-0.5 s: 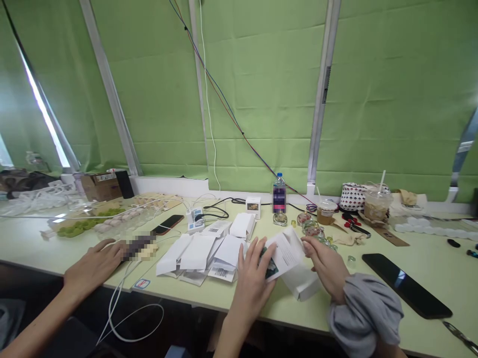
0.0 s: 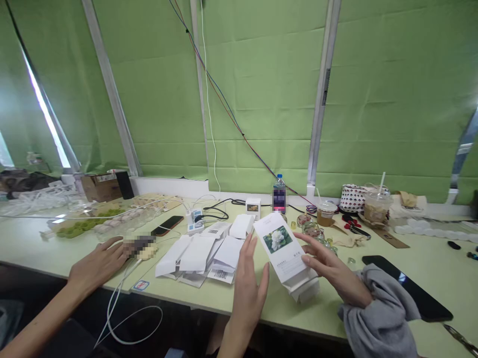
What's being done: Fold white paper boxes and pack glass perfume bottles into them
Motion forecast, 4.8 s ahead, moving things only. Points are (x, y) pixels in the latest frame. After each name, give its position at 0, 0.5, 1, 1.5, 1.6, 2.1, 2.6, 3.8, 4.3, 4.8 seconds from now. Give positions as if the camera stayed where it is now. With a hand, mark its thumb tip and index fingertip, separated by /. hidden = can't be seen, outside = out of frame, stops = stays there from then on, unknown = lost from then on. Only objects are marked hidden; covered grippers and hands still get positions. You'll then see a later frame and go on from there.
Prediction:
left hand: (261, 264)/(258, 239) (286, 284)/(264, 236) (277, 281)/(263, 236) (275, 277)/(265, 241) (275, 277)/(266, 242) (267, 272)/(264, 244) (264, 267)/(265, 247) (270, 267)/(269, 249) (268, 267)/(270, 250) (265, 268)/(268, 249)
right hand: (303, 254)/(293, 236) (302, 251)/(293, 234) (298, 278)/(295, 228) (289, 286)/(297, 228) (289, 285)/(300, 226) (295, 280)/(299, 227) (296, 267)/(286, 244) (296, 272)/(288, 236) (296, 262)/(288, 239) (295, 263)/(289, 239)

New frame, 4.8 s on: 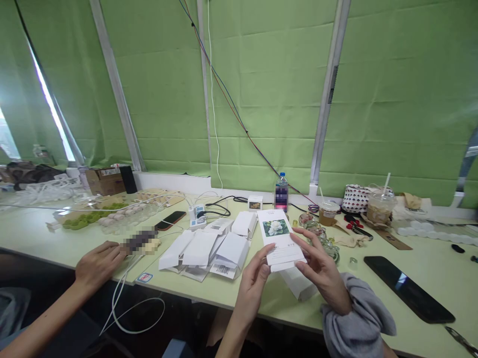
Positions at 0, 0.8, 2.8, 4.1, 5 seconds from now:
white perfume box with flower picture: (279, 240) (277, 240) hidden (265, 256) (265, 256)
plain white cardboard box insert: (300, 284) (300, 284) (292, 269) (289, 275) (307, 282)
right hand: (298, 260)/(292, 237) (293, 264)/(289, 243) (294, 295)/(288, 260) (315, 301)/(284, 257) (309, 273)/(292, 259)

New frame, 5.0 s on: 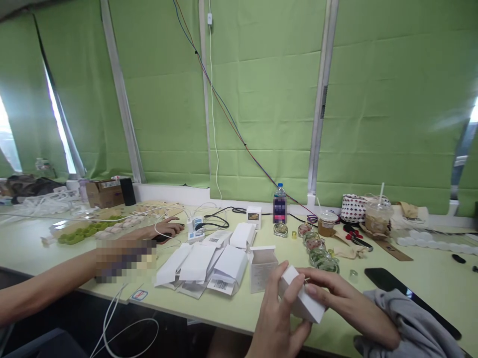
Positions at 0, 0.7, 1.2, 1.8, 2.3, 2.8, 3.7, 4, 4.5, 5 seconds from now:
white perfume box with flower picture: (264, 271) (264, 271) (264, 271) (264, 271) (264, 271) (264, 271) (264, 271) (264, 271) (270, 273) (279, 284)
plain white cardboard box insert: (302, 295) (302, 336) (295, 334) (298, 293) (297, 297) (300, 296) (298, 297) (304, 287) (314, 267) (288, 288)
left hand: (300, 318)/(301, 276) (293, 357)/(298, 280) (280, 304)/(302, 285) (299, 318)/(273, 271) (299, 326)/(284, 279) (293, 324)/(283, 277) (295, 324)/(280, 276) (281, 297)/(269, 269) (265, 276)/(269, 261) (279, 284)/(284, 276)
right hand: (307, 287)/(290, 272) (319, 332)/(285, 293) (306, 304)/(282, 280) (306, 265)/(299, 260) (302, 263)/(294, 260) (305, 260)/(292, 256) (301, 270)/(289, 262) (312, 260)/(303, 256) (330, 247)/(321, 238) (303, 259)/(294, 252)

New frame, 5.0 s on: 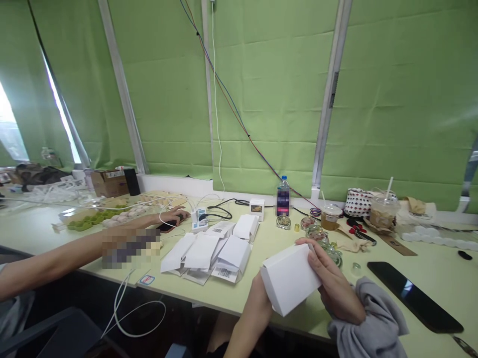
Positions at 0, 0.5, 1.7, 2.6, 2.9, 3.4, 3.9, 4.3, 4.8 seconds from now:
white perfume box with flower picture: (283, 273) (292, 285) (297, 281) (304, 288) (303, 288) (302, 284) (298, 284) stops
plain white cardboard box insert: (291, 277) (301, 252) (327, 254) (302, 277) (302, 276) (301, 275) hidden hidden hidden
left hand: (281, 274)/(287, 266) (283, 281)/(275, 256) (287, 289)/(284, 256) (288, 296)/(298, 267) (287, 296)/(292, 267) (289, 298)/(297, 275) (286, 292)/(282, 262) (286, 294)/(289, 268) (286, 289)/(283, 261)
right hand: (308, 250)/(298, 244) (322, 240)/(316, 231) (352, 242)/(343, 235) (321, 283)/(298, 272) (322, 284)/(303, 277) (317, 286)/(298, 278) (306, 272)/(288, 261) (304, 257)/(298, 260) (298, 259)/(290, 261)

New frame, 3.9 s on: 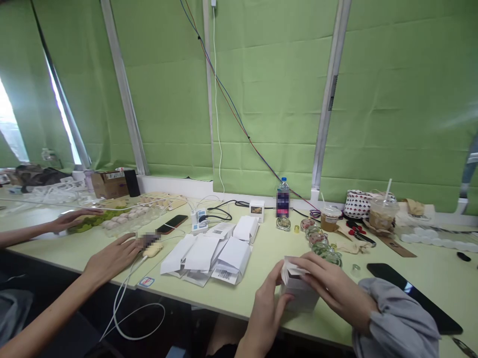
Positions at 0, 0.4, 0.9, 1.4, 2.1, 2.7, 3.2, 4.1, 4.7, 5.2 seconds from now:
white perfume box with flower picture: (299, 285) (301, 284) (298, 285) (296, 278) (290, 273) (277, 270) stops
round green glass perfume bottle: (332, 259) (332, 259) (332, 259) (332, 259) (332, 259) (332, 259) (332, 259) (327, 273) (328, 281) (326, 283)
left hand: (287, 294)/(283, 263) (287, 295)/(290, 269) (287, 290)/(284, 262) (287, 300)/(289, 284) (285, 302)/(297, 307) (269, 272)/(252, 254) (271, 270)/(267, 255) (269, 284)/(254, 257) (321, 290)/(317, 263) (322, 292)/(325, 276)
right hand: (306, 274)/(288, 262) (305, 259)/(298, 261) (299, 261)/(290, 262) (305, 256)/(297, 241) (314, 254)/(307, 261) (292, 259)/(292, 272) (347, 245)/(341, 244) (336, 278)/(336, 271) (352, 263)/(348, 264) (350, 278)/(350, 278)

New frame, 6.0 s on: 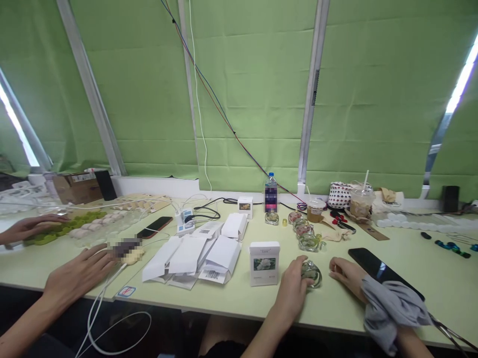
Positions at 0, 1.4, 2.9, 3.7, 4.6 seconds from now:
small clear perfume cap: (332, 270) (314, 262) (314, 256) (312, 262) (310, 261)
left hand: (308, 283)/(309, 261) (307, 284)/(315, 267) (308, 284)/(311, 268) (308, 283)/(313, 268) (299, 296)/(305, 278)
right hand: (331, 272)/(333, 274) (315, 262)/(313, 266) (312, 257)/(308, 254) (315, 261)/(305, 261) (313, 277)/(297, 255)

